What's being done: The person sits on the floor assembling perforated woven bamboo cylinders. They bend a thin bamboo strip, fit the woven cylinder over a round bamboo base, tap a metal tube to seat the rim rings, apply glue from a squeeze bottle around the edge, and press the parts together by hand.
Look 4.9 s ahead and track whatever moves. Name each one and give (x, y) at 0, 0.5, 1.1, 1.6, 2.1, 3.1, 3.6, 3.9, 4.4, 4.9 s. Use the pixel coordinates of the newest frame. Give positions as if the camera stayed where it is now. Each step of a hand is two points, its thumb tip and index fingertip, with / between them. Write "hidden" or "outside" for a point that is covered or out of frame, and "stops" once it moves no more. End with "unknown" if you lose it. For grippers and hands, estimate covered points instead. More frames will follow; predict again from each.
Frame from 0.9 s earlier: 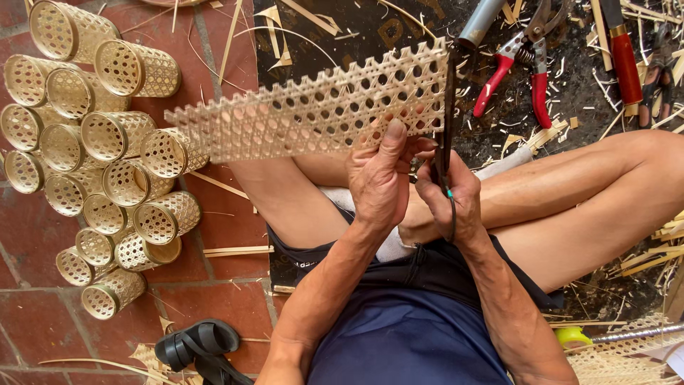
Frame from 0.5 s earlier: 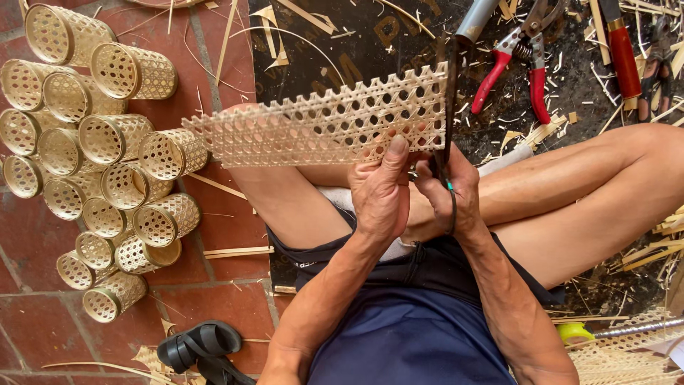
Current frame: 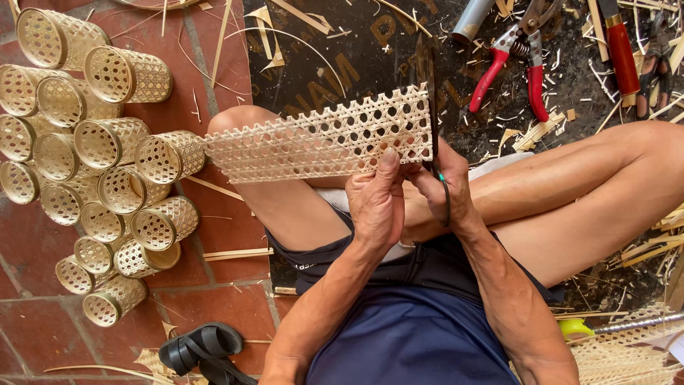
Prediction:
perforated woven bamboo strip: (326, 141) (211, 158) (192, 162) (189, 156) (181, 156) (363, 133) (329, 207) (332, 207) (339, 197) (346, 199)
large dark metal scissors: (435, 134) (600, 17) (589, 37) stops
thin curved bamboo strip: (406, 15) (406, 15) outside (261, 35) (228, 41) stops
left hand: (388, 157)/(398, 151) (282, 159)/(273, 137) (256, 163)/(260, 155) (253, 158)/(254, 147) (249, 153)/(256, 145) (365, 196)/(346, 152) (307, 214)/(304, 210) (323, 266)/(329, 255) (330, 216)/(311, 202) (333, 208)/(335, 203)
right hand: (415, 168)/(408, 144) (578, 65)/(592, 44) (429, 12)/(437, 13) (301, 56)/(302, 61) (405, 86)/(408, 77) (399, 126)/(401, 111) (328, 160)/(317, 155) (351, 173)/(344, 169) (344, 212)/(342, 165) (359, 207)/(351, 180)

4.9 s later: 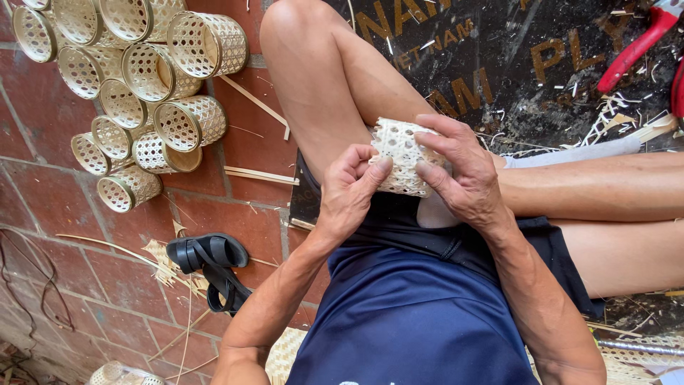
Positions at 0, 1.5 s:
perforated woven bamboo strip: (404, 156) (374, 158)
left hand: (385, 163)/(387, 157) (388, 187)/(392, 191)
right hand: (418, 171)/(420, 137) (388, 181)/(390, 136)

